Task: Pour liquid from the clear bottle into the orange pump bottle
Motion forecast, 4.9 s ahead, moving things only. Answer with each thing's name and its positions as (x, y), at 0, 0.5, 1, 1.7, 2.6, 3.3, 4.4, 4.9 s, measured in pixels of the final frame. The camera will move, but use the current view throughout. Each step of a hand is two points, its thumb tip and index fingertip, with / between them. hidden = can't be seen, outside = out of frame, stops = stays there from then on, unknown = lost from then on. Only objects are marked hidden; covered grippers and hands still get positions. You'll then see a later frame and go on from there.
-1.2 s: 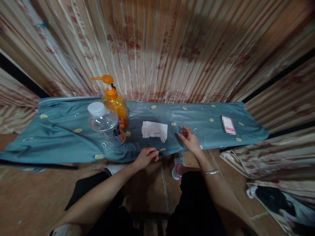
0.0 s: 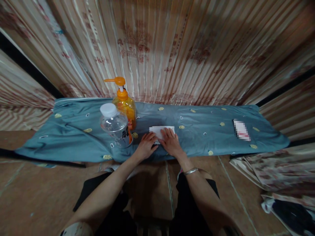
clear plastic bottle: (117, 128) (117, 128) (117, 128) (123, 129) (120, 128) (120, 128) hidden (122, 128)
left hand: (156, 146)/(160, 140) (148, 151)/(148, 135) (132, 145)/(105, 127) (135, 138)/(116, 121) (133, 136)/(119, 126) (132, 136)/(118, 125) unknown
right hand: (161, 139)/(160, 130) (163, 138)/(164, 131) (151, 143)/(152, 131) (103, 115)/(104, 100) (100, 109)/(106, 109) (96, 110)/(105, 111) (106, 115)/(115, 109) (109, 116)/(113, 111)

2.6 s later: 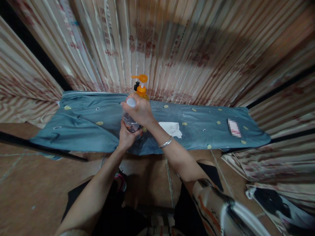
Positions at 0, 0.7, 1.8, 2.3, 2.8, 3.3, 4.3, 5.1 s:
right hand: (118, 102)/(122, 102) (117, 102)/(122, 104) (125, 107)/(132, 103) (128, 109)/(130, 104) (132, 109)/(129, 107) (133, 110)/(129, 107) (130, 110)/(128, 104) (130, 110)/(128, 100)

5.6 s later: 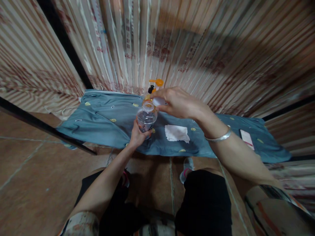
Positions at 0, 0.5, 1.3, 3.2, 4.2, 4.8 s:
white bottle cap: (159, 101) (201, 143) hidden (211, 140) stops
orange bottle: (151, 98) (151, 98) (151, 98) (186, 116) (181, 121) (177, 122)
orange pump dispenser with tube: (158, 87) (158, 87) (158, 87) (200, 94) (190, 103) (192, 102)
right hand: (155, 109)/(147, 102) (198, 144)/(198, 141) unknown

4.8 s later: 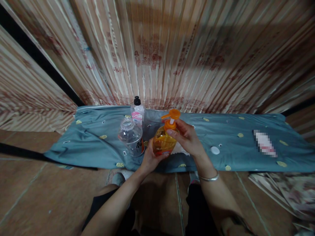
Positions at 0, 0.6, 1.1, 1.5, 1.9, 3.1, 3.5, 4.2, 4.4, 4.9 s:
orange pump dispenser with tube: (172, 121) (176, 122) (177, 123) (175, 122) (176, 123) stops
right hand: (162, 130)/(163, 125) (166, 134)/(170, 123) (167, 132)/(171, 121) (167, 136)/(167, 126) (169, 135)/(167, 126) (164, 133)/(171, 122) (164, 134)/(172, 120) (166, 137)/(169, 125) (168, 139)/(170, 124) (167, 137)/(169, 123)

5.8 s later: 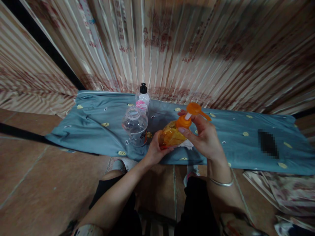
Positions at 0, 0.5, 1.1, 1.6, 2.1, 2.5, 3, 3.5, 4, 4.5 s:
orange bottle: (173, 135) (174, 135) (175, 136) (176, 136) (173, 134) (172, 135) (174, 135) (174, 137) (170, 138) (202, 130)
orange pump dispenser with tube: (188, 116) (201, 113) (276, 112) outside outside (214, 121) (203, 124) stops
left hand: (174, 149)/(163, 132) (174, 149)/(163, 131) (174, 150)/(165, 132) (173, 149)/(163, 132) (172, 147)/(162, 130) (172, 147)/(163, 130) (173, 149)/(164, 131) (173, 151)/(164, 133) (171, 152)/(160, 130) (168, 158)/(163, 139)
right hand: (174, 128)/(177, 117) (186, 124)/(187, 115) (252, 121)/(246, 110) unknown

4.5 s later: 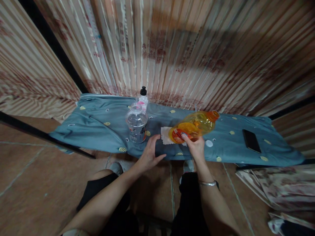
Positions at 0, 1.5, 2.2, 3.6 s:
clear plastic bottle: (137, 125) (139, 123) (152, 123) hidden
orange bottle: (193, 127) (183, 121) stops
left hand: (165, 154)/(161, 136) (145, 139)/(135, 128) (155, 143)/(146, 127) unknown
right hand: (180, 133)/(185, 132) (172, 133)/(182, 131) (144, 143)/(160, 117) (173, 127)/(193, 111)

